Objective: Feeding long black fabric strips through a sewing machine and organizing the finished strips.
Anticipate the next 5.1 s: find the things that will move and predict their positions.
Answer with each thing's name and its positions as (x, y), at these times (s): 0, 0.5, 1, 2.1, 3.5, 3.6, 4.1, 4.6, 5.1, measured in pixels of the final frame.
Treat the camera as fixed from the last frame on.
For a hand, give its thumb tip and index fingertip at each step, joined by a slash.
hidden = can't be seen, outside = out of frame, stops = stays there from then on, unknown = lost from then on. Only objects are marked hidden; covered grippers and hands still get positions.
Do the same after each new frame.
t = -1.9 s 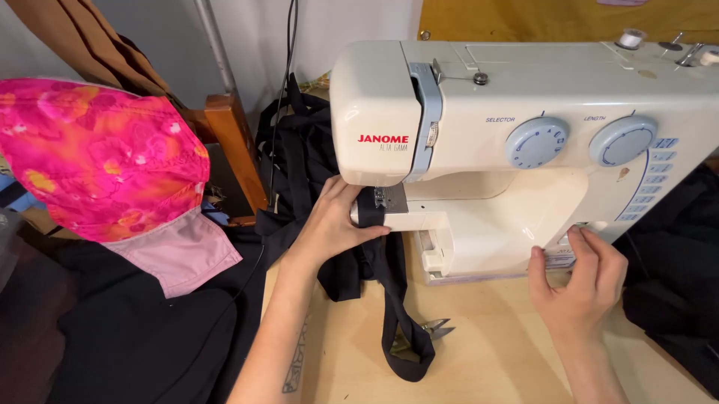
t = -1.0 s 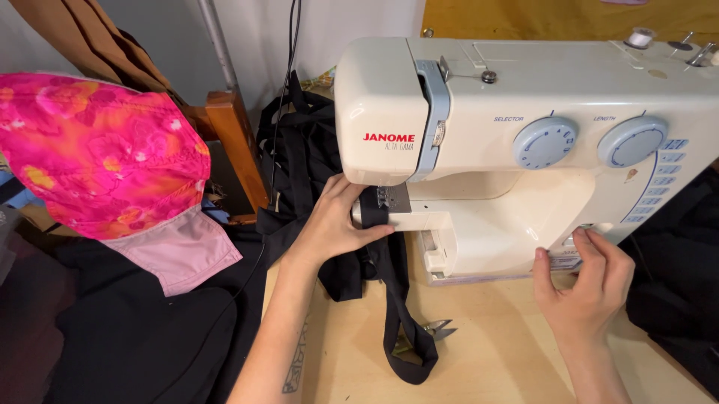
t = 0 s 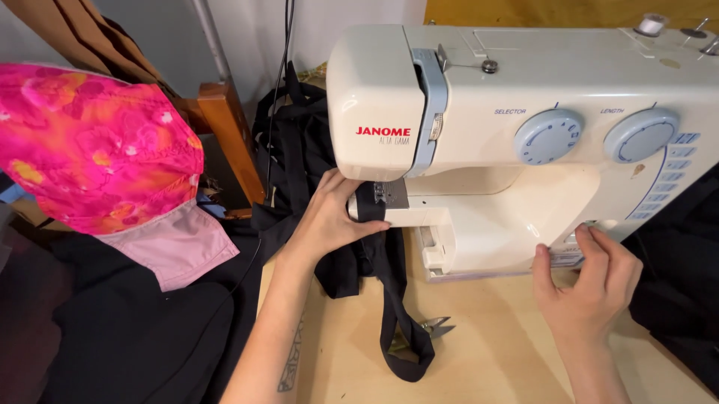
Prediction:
long black fabric strip: (392, 273) (393, 274) (393, 274) (391, 274) (385, 276) (381, 274) stops
left hand: (383, 230)/(374, 171) (385, 227)/(372, 171) (386, 227)/(371, 172) (385, 229)/(369, 175) (369, 238)/(371, 180) (359, 229)/(370, 177) (364, 204)/(367, 180) (362, 198)/(362, 181) (360, 194)/(367, 184)
right hand: (544, 246)/(581, 233) (546, 248)/(579, 236) (543, 247)/(571, 238) (522, 258)/(539, 248) (378, 226)/(384, 232) (376, 234)/(380, 233) (382, 244)/(380, 243) stops

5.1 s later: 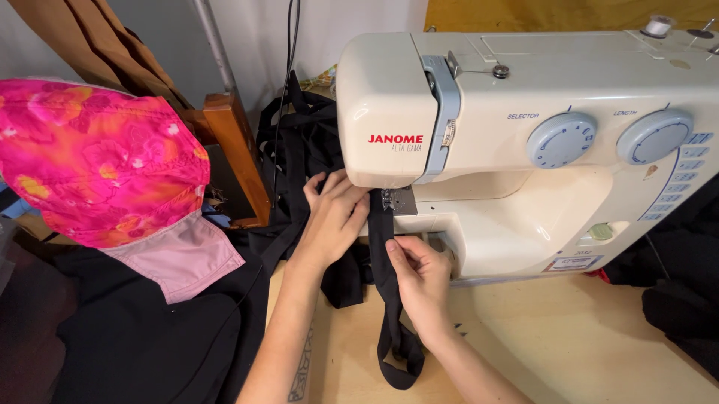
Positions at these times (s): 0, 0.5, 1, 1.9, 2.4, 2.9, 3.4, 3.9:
long black fabric strip: (385, 276) (386, 276) (385, 275) (380, 275) (379, 277) (388, 268) (406, 274) (408, 312)
left hand: (366, 200)/(373, 190) (376, 222)/(370, 186) (367, 209)/(364, 185) (368, 212)/(358, 183) (366, 210)/(372, 187) (378, 224)/(371, 191) stops
right hand: (389, 245)/(385, 245) (390, 247)/(386, 243) (387, 248)/(385, 244) (384, 256)/(382, 247) (390, 269)/(387, 266) (374, 295)/(401, 289) (420, 325)/(434, 320) (426, 403)/(455, 381)

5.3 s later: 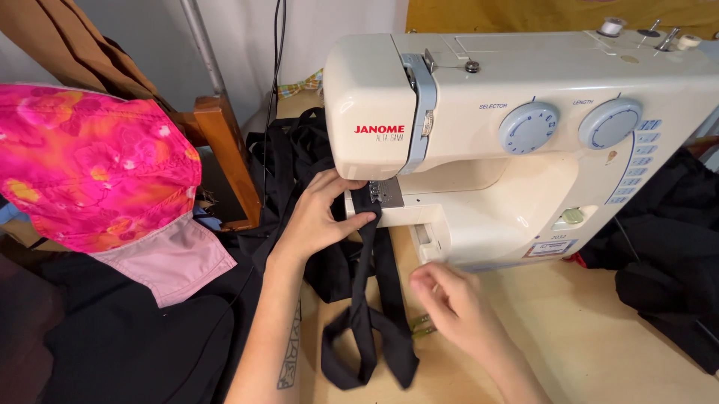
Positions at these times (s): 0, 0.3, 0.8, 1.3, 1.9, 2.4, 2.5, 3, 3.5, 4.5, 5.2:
long black fabric strip: (362, 297) (353, 295) (352, 294) (348, 293) (349, 293) (351, 293) (350, 293) (349, 293) (351, 294) stops
right hand: (421, 287)/(419, 280) (415, 296)/(382, 266) (403, 300)/(394, 296) (413, 291)/(390, 264) (425, 336)/(423, 337) (404, 281)/(418, 248) (408, 279)/(415, 254) (475, 337)/(474, 334) (409, 284)/(406, 260) (403, 279)/(404, 257) (404, 286)/(417, 286)

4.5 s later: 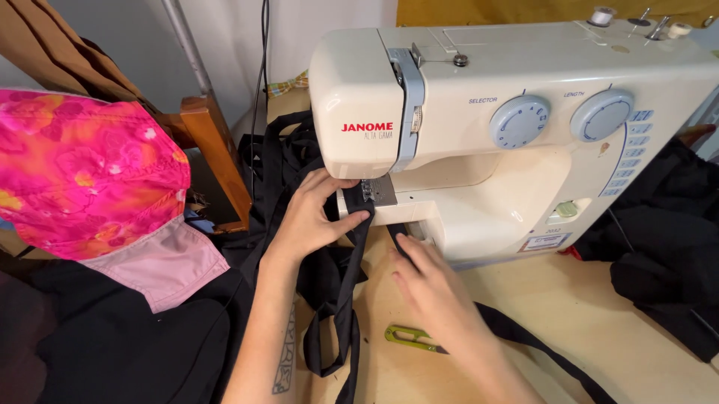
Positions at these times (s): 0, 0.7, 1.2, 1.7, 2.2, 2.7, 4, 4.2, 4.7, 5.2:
long black fabric strip: (345, 292) (347, 296) (381, 265) (400, 264) (390, 285) (390, 293) (381, 286) (381, 286) (376, 285) (372, 285)
left hand: (363, 216)/(352, 182) (365, 217)/(354, 182) (368, 225)/(351, 184) (366, 238)/(355, 184) (368, 239)/(355, 183) (368, 234)/(354, 184) (376, 218)/(354, 182) (376, 218)/(354, 183) (377, 225)/(355, 170) (365, 215)/(352, 199)
right hand: (397, 276)/(397, 254) (398, 283)/(411, 283) (367, 288)/(388, 300) (398, 275)/(409, 269) (392, 325)/(386, 323) (409, 355)/(395, 356) (378, 251)/(373, 244) (378, 250)/(371, 243) (375, 249)/(369, 242) (372, 250)/(364, 243)

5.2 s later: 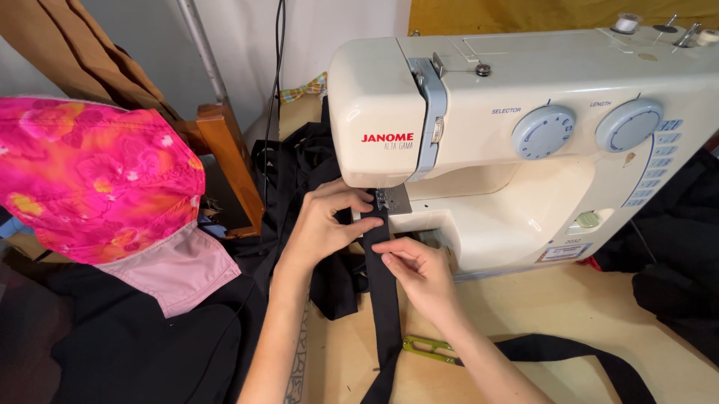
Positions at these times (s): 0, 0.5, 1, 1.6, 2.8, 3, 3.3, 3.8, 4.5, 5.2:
long black fabric strip: (384, 294) (387, 299) (387, 303) (388, 309) (387, 302) (387, 301) (386, 299) (381, 299) (383, 299) (384, 304)
left hand: (378, 224)/(365, 207) (381, 227)/(363, 206) (379, 224)/(371, 188) (387, 235)/(374, 187) (388, 236)/(373, 186) (390, 235)/(371, 185) (390, 237)/(371, 183) (379, 223)/(364, 181) (360, 203)/(351, 178) (371, 227)/(360, 184)
right hand: (384, 259)/(376, 252) (391, 273)/(383, 268) (388, 280)/(380, 271) (388, 278)/(381, 272) (387, 280)/(379, 265) (388, 280)/(379, 266) (387, 280)/(378, 266) (383, 281)/(374, 266) (385, 282)/(376, 260) (386, 280)/(376, 257)

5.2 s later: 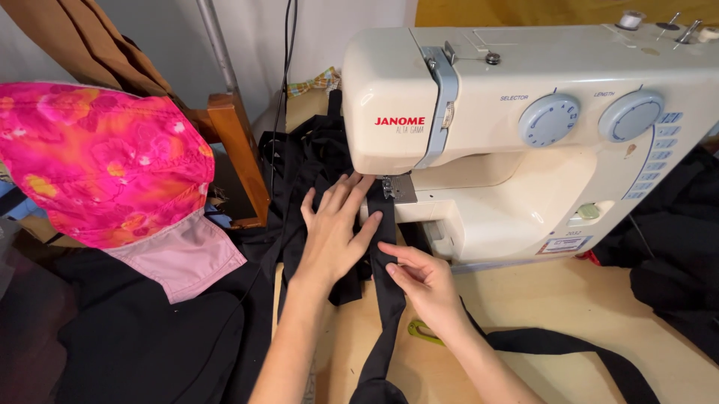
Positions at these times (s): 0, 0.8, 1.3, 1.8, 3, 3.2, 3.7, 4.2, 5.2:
long black fabric strip: (389, 292) (389, 289) (384, 285) (376, 284) (381, 283) (383, 283) (382, 283) (394, 282) (389, 280)
left hand: (377, 217)/(367, 174) (378, 214)/(363, 174) (373, 202)/(356, 165) (372, 198)/(368, 173) (367, 201)/(359, 168) (372, 204)/(356, 165) (378, 210)/(352, 166) (378, 214)/(371, 181) (374, 208)/(367, 180)

